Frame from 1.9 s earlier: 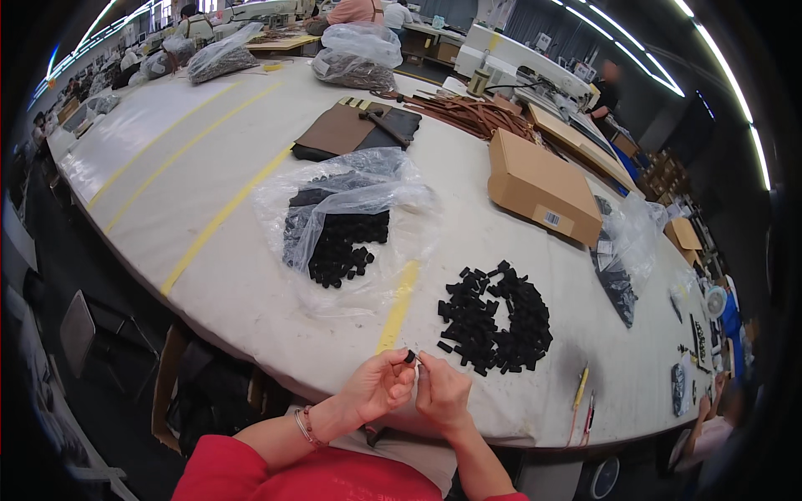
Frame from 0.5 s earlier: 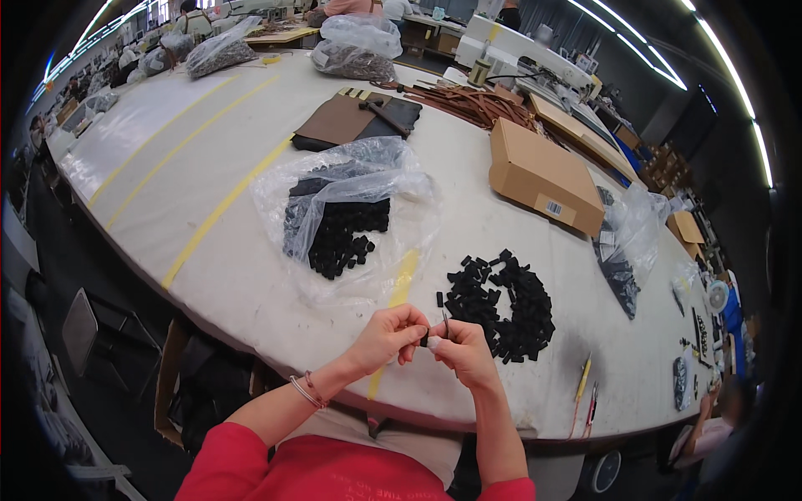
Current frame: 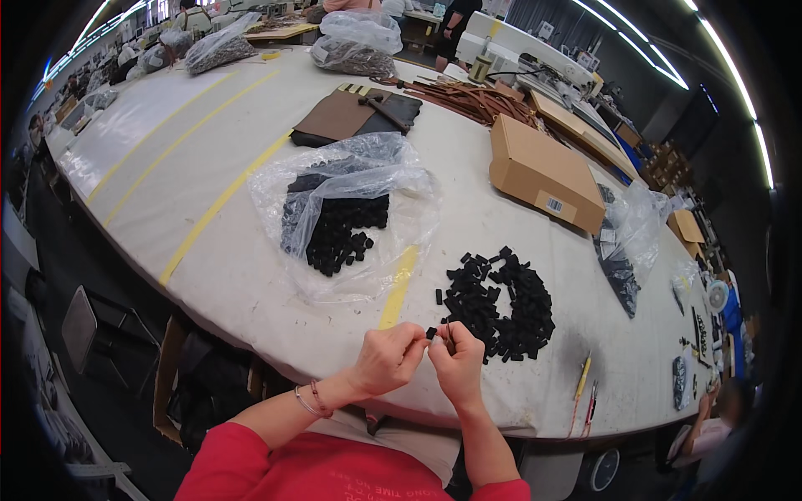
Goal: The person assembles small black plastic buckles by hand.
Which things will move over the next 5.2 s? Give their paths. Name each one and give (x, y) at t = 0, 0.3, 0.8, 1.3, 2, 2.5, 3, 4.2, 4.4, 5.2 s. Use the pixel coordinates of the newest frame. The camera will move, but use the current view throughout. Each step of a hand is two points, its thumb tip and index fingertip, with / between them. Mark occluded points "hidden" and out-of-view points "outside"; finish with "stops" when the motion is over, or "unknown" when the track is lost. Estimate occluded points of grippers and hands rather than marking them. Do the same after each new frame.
metal tweezers: (450, 338) (433, 354) (447, 351) (445, 348) (437, 345) (421, 353) (415, 362) (434, 325) (440, 336) (437, 293)
small black buckle piece: (431, 333) (426, 348) (426, 360) (418, 364) (414, 349) (407, 343) (406, 346) (424, 318) (431, 328) hidden
left hand: (427, 339)/(419, 337) (425, 334)/(420, 341) (420, 363)/(418, 360) (414, 364)/(411, 360) (410, 347)/(413, 340) (402, 343)/(408, 338) (400, 347)/(408, 342) (415, 354)/(423, 353) (406, 326)/(419, 341) (371, 287)/(381, 295)
right hand: (433, 339)/(435, 339) (434, 345)/(434, 342) (430, 347)/(426, 344) (423, 364)/(425, 359) (423, 345)/(428, 342) (424, 356)/(418, 358) (419, 365)/(413, 367) (428, 335)/(427, 333) (440, 338)/(439, 329) (442, 299)/(448, 298)

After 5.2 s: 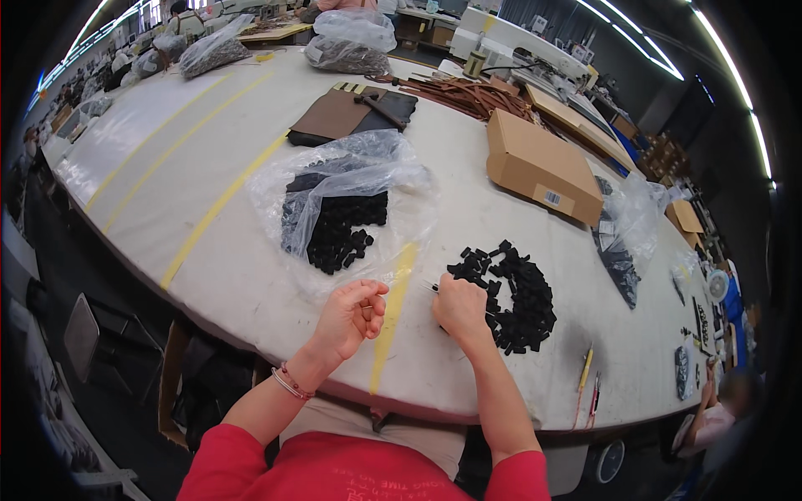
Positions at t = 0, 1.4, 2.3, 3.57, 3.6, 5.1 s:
metal tweezers: (437, 288) (453, 340) (438, 359) (440, 352) (439, 351) (444, 328)
small black buckle piece: hidden (429, 347) (429, 354) (420, 348) (416, 346) (434, 320)
left hand: (371, 284)/(381, 291) (422, 349)/(421, 354) (427, 340)/(425, 349) (415, 349)/(417, 344) (413, 345)/(414, 341) (426, 358)/(436, 356)
right hand: (443, 294)/(449, 293) (434, 351)/(434, 349) (431, 353)/(438, 348) (432, 347)/(436, 341) (431, 350)/(435, 345) (440, 334)/(441, 329)

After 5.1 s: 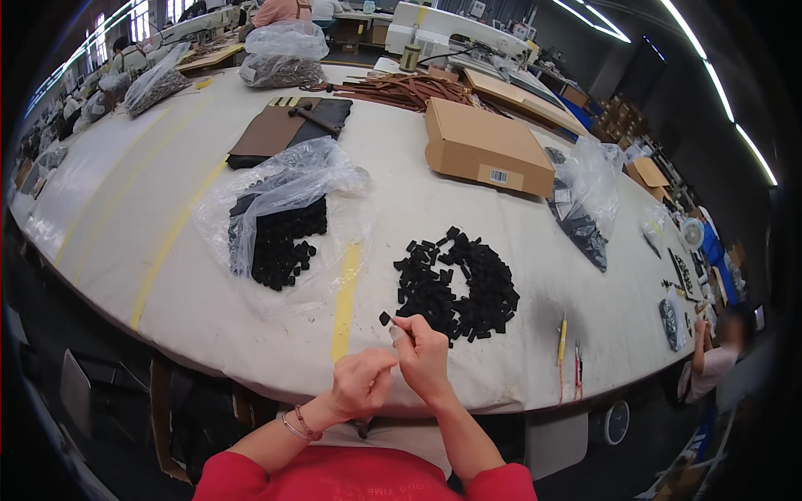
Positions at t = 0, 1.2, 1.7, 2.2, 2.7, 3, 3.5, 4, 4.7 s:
metal tweezers: (399, 324) (438, 306) (451, 311) (449, 345) (433, 341) (415, 345) (398, 363) (411, 360) (406, 358)
small black buckle piece: hidden hidden (434, 331) (424, 335) (407, 339) (397, 335) (388, 355) (393, 354) (386, 374)
left hand: (382, 358)/(390, 355) (333, 302)/(346, 306) (395, 334)/(400, 319) (413, 328)/(413, 332) (406, 344)/(407, 352) (395, 344)/(392, 345) (385, 342)/(388, 350) (390, 353)/(389, 355) (385, 371)/(385, 370)
right hand: (395, 331)/(396, 326) (443, 310)/(445, 301) (434, 324)/(438, 320) (437, 328)/(431, 323) (416, 345)/(417, 345) (408, 343)/(411, 339) (396, 358)/(402, 350) (401, 357)/(402, 350) (395, 373)/(399, 369)

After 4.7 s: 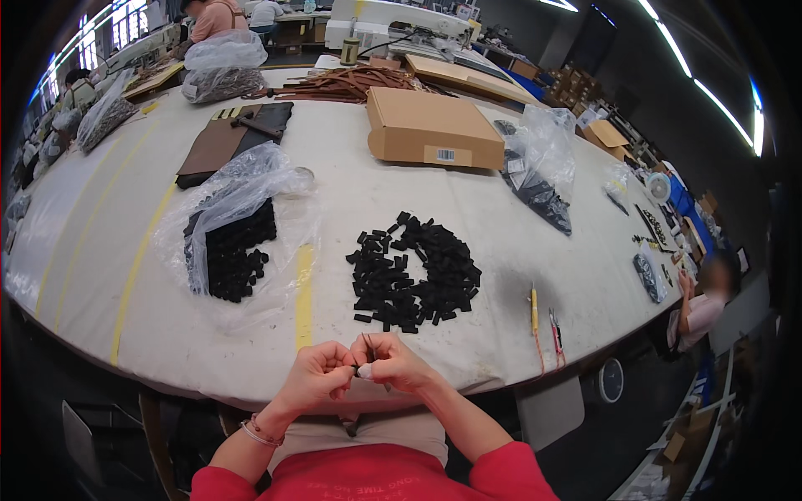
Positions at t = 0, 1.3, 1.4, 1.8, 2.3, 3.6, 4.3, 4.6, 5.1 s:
metal tweezers: (371, 352) (362, 354) (363, 357) (365, 360) (374, 339) (378, 323) (384, 331) (375, 321) (362, 331)
small black buckle piece: (356, 371) (349, 347) (351, 350) (353, 355) (363, 335) (248, 318) hidden hidden hidden
left hand: (353, 368)/(353, 367) (343, 348)/(351, 344) (344, 351)/(352, 347) (347, 355)/(357, 353) (344, 337)/(357, 348) (292, 330)/(294, 325) (256, 307)/(255, 304) (308, 321)/(289, 286) (328, 340)/(312, 305)
right hand: (363, 369)/(366, 364) (370, 358)/(363, 360) (369, 360)/(363, 361) (368, 365)/(362, 374) (377, 345)/(373, 333) (386, 325)/(386, 319) (388, 335)/(385, 323) (381, 327)/(380, 319) (371, 334)/(373, 327)

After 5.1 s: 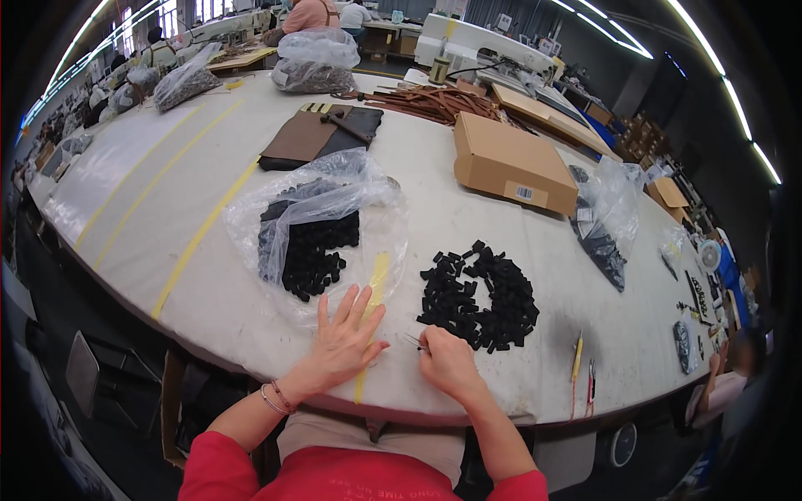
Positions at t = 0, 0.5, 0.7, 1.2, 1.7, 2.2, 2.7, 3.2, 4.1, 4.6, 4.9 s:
metal tweezers: (419, 343) (433, 345) (432, 351) (427, 359) (430, 356) (416, 362) (392, 379) (423, 353) (415, 370) (402, 348) (414, 350)
small black buckle piece: (417, 344) (408, 355) (403, 353) (409, 361) (409, 359) (404, 356) (396, 366) (402, 373) (396, 381) (396, 361) (396, 349)
left hand: (386, 346)/(378, 310) (401, 350)/(404, 351) (398, 348)/(402, 351) (405, 356)/(410, 356) (406, 353)/(406, 356) (400, 361)/(398, 363) (390, 356)/(389, 363) (398, 371)/(397, 371) (393, 382)/(389, 381) (391, 364)/(389, 362) (393, 348)/(395, 344)
right hand: (427, 348)/(430, 342) (418, 357)/(417, 352) (410, 363)/(410, 357) (417, 363)/(413, 364) (416, 363)/(416, 360) (411, 362)/(415, 355) (402, 375)/(410, 374) (408, 364)/(406, 361) (402, 384)/(403, 381) (396, 362)/(402, 362) (414, 353)/(413, 354)

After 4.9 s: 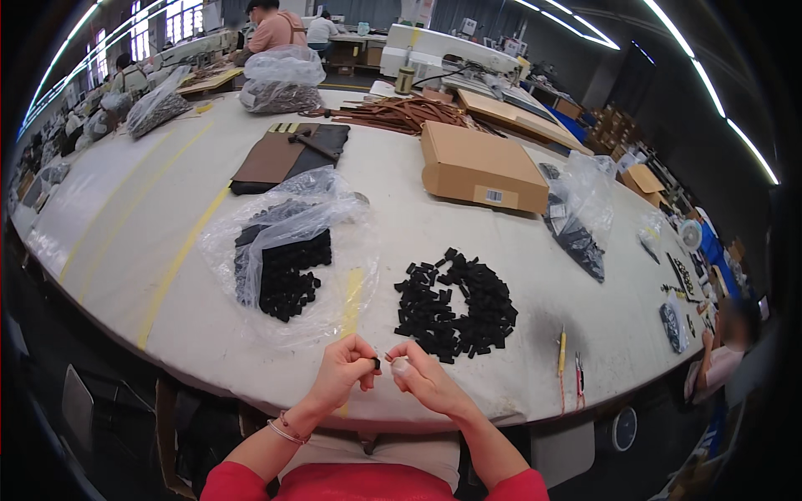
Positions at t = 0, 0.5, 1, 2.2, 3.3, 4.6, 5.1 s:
metal tweezers: (393, 362) (389, 370) (390, 386) (456, 340) (426, 367) (428, 357) (417, 344)
small black buckle piece: (376, 363) (377, 362) (379, 380) hidden hidden hidden hidden
small black buckle piece: hidden hidden hidden hidden (401, 362) (404, 367) (405, 342)
left hand: (373, 363)/(374, 358) (370, 366)/(382, 359) (372, 378)/(382, 374) (317, 314)/(332, 323) (390, 358)/(395, 361) (399, 355)/(403, 358) (403, 344)/(400, 346)
right hand: (393, 365)/(393, 367) (394, 376)/(389, 376) (396, 386)/(390, 391) (455, 348)/(461, 340) (406, 367)/(407, 361) (413, 364)/(409, 364) (412, 345)/(414, 342)

